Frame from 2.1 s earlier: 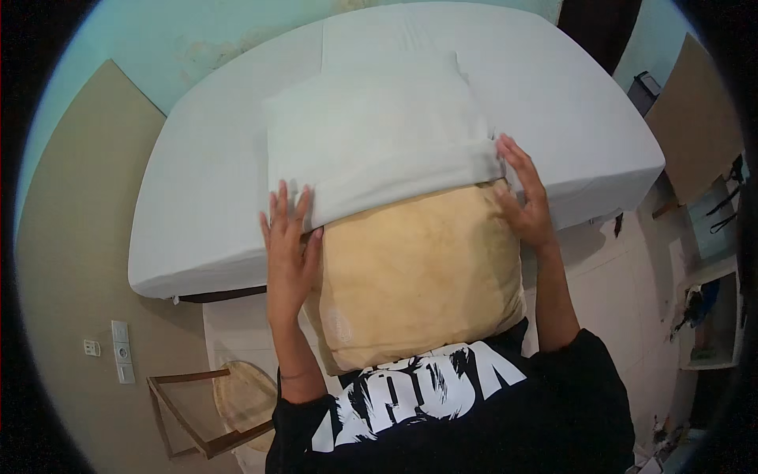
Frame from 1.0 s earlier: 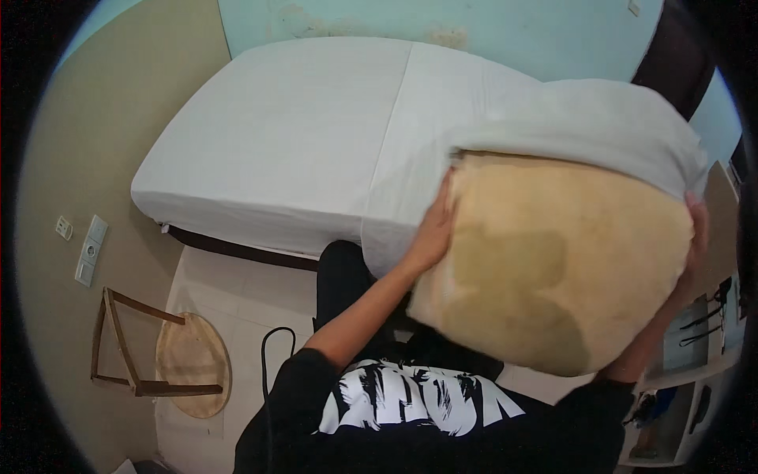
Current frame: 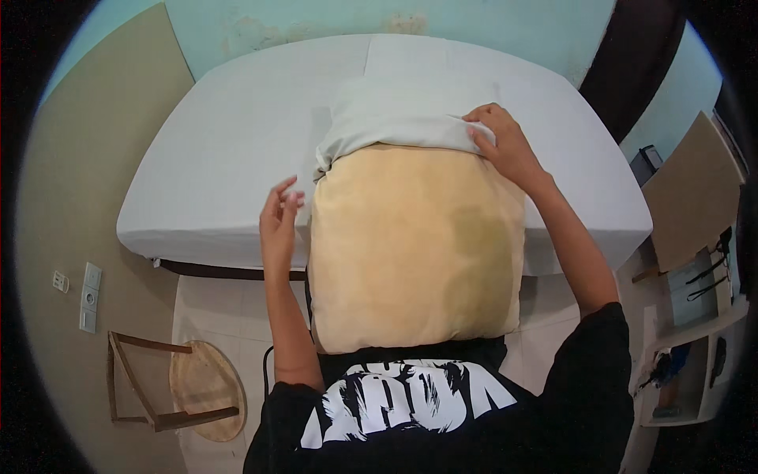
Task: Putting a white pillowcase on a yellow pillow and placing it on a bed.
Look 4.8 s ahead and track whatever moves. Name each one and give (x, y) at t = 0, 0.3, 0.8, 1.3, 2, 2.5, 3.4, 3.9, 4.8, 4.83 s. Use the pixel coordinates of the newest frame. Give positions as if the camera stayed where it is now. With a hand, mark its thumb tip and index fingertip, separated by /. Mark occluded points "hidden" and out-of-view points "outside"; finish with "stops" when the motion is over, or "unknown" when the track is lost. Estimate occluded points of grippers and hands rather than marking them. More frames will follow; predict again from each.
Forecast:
yellow pillow: (415, 231) (410, 235) (401, 240) (402, 251) (392, 267) (393, 273) (416, 270) (431, 263) (408, 263) (408, 263)
white pillowcase: (409, 116) (405, 112) (397, 116) (396, 128) (375, 140) (378, 144) (431, 139) (450, 136) (410, 133) (408, 133)
left hand: (295, 193)/(297, 182) (335, 128)/(332, 114) (334, 160)/(330, 141) (313, 185)/(317, 163) (279, 235)/(284, 211) (276, 237)/(278, 214) (328, 212)/(323, 199) (328, 207)/(340, 184) (289, 207)/(284, 203) (287, 208)/(283, 202)
right hand: (475, 132)/(470, 120) (453, 129)/(456, 119) (450, 155)/(454, 139) (484, 171)/(483, 153) (488, 189)/(484, 171) (495, 196)/(496, 181) (505, 225)/(504, 213) (555, 221)/(555, 197) (526, 202)/(533, 196) (525, 201)/(532, 194)

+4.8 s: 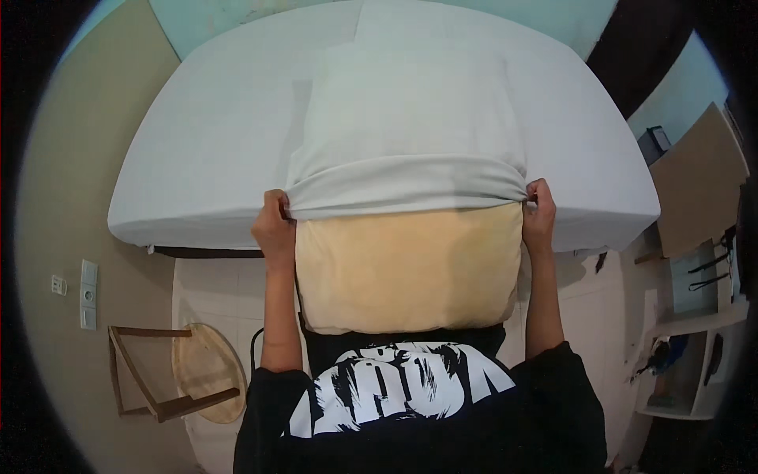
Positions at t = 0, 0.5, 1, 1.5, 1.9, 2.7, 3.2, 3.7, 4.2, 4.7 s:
yellow pillow: (409, 263) (405, 269) (398, 280) (399, 277) (401, 269) (418, 268) (429, 266) (402, 267) (485, 265) (519, 157)
white pillowcase: (410, 133) (397, 137) (384, 145) (366, 135) (376, 131) (380, 138) (382, 137) (372, 132) (499, 105) outside
left hand: (288, 207)/(284, 201) (284, 231)/(281, 224) (274, 261)/(278, 244) (391, 212)/(392, 175) (386, 219)/(403, 185) (433, 198)/(452, 166) (434, 222)/(456, 189) unknown
right hand: (527, 201)/(533, 194) (516, 200)/(512, 183) (508, 211)/(502, 196) (421, 201)/(419, 166) (438, 212)/(431, 183) (483, 194)/(482, 173) (483, 212)/(483, 193) (477, 170)/(455, 169) (619, 162)/(587, 129) outside

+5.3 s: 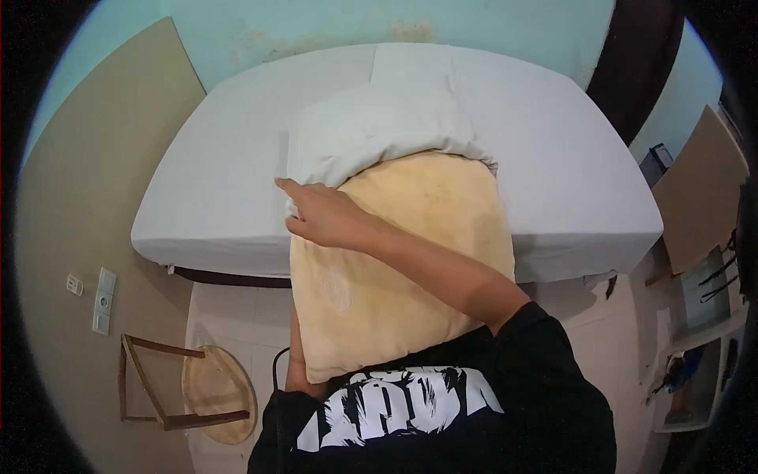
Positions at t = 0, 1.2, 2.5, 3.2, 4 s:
yellow pillow: (397, 225) (397, 262) (405, 260) (407, 262) (410, 270)
white pillowcase: (379, 130) (376, 142) (384, 140) (384, 141) (385, 151)
left hand: (303, 322)/(313, 309) (296, 199)/(299, 212) (381, 182)/(373, 192) (369, 204)/(362, 194) (310, 235)/(311, 219)
right hand: (301, 217)/(292, 177) (480, 176)/(469, 161) (435, 172)/(435, 161) (441, 190)/(443, 175) (472, 193)/(470, 172)

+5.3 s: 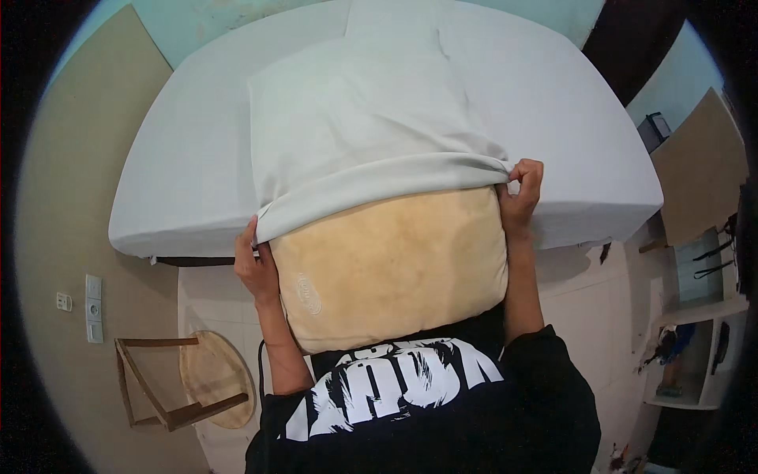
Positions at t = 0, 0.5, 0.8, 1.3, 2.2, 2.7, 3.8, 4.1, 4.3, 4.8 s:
yellow pillow: (393, 261) (397, 260) (396, 257) (389, 256) (383, 270) (394, 273) (381, 270) stops
white pillowcase: (367, 128) (371, 127) (363, 125) (354, 130) (350, 135) (353, 141) stops
left hand: (260, 235)/(253, 216) (260, 243)/(261, 217) (277, 229)/(275, 192) (290, 222)/(294, 185) (332, 226)/(346, 182) (301, 237)/(309, 190) (271, 245)/(260, 219) (270, 246)/(258, 223) (260, 243)/(276, 225) (276, 238)/(269, 230)
right hand: (499, 173)/(514, 169) (505, 186)/(504, 165) (494, 181)/(489, 145) (492, 181)/(477, 150) (429, 211)/(407, 184) (494, 197)/(468, 157) (508, 185)/(508, 168) (514, 190)/(511, 170) (526, 183)/(507, 170) (501, 184)/(504, 169)

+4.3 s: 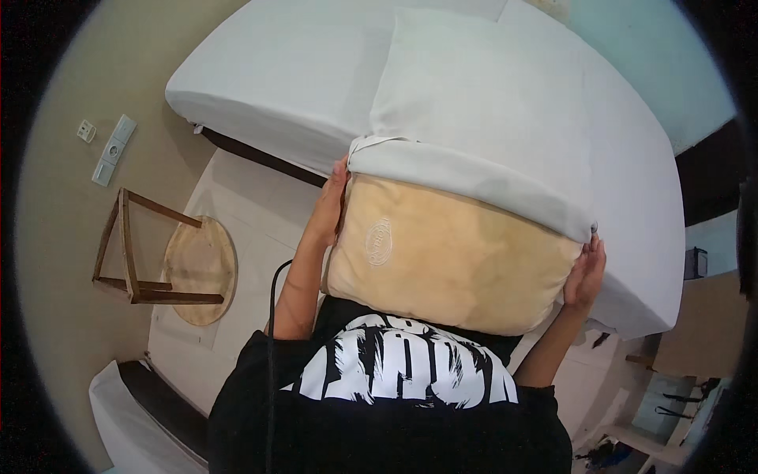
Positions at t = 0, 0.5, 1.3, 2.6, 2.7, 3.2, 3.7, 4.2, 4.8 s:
yellow pillow: (450, 251) (454, 254) (491, 269) (501, 277) (496, 273) (480, 269) (454, 273) (448, 278) (445, 275)
white pillowcase: (480, 121) (485, 120) (524, 136) (532, 144) (529, 144) (509, 135) (489, 136) (480, 140) (477, 142)
left hand: (345, 162)/(364, 153) (363, 166)/(356, 154) (494, 220)/(522, 194) (489, 208)/(494, 179) (483, 213)/(488, 190) (436, 212)/(454, 195) (398, 201)/(407, 184) (365, 203)/(381, 186) (354, 193)/(368, 175)
right hand: (601, 245)/(590, 224) (584, 234)/(590, 223) (542, 240)/(550, 217) (567, 241)/(579, 219) (563, 246)/(575, 230) (553, 254)/(564, 232) (543, 262)/(543, 236) (555, 268)/(557, 235) (576, 261)/(581, 244)

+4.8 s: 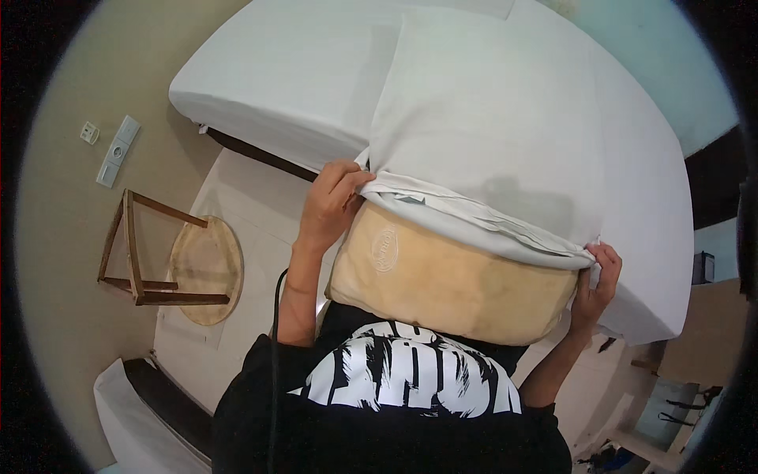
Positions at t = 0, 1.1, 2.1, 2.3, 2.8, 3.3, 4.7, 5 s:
yellow pillow: (450, 280) (449, 294) (473, 298) (469, 295) (543, 347) (630, 283) (484, 222) (492, 229)
white pillowcase: (486, 140) (487, 146) (501, 151) (500, 149) (603, 191) (666, 121) (549, 100) (549, 98)
left hand: (356, 193)/(370, 175) (346, 222)/(364, 179) (431, 250)/(449, 208) (391, 210)/(370, 163) (464, 223)/(453, 177) (543, 170)/(542, 134) (466, 104)/(447, 83) (526, 125)/(517, 97)
right hand: (587, 266)/(591, 248) (572, 279)/(582, 261) (594, 280)/(605, 254) (605, 234)/(591, 220) (670, 223)/(658, 203) (678, 105)/(677, 88) (596, 170)/(597, 158) (594, 169)/(596, 161)

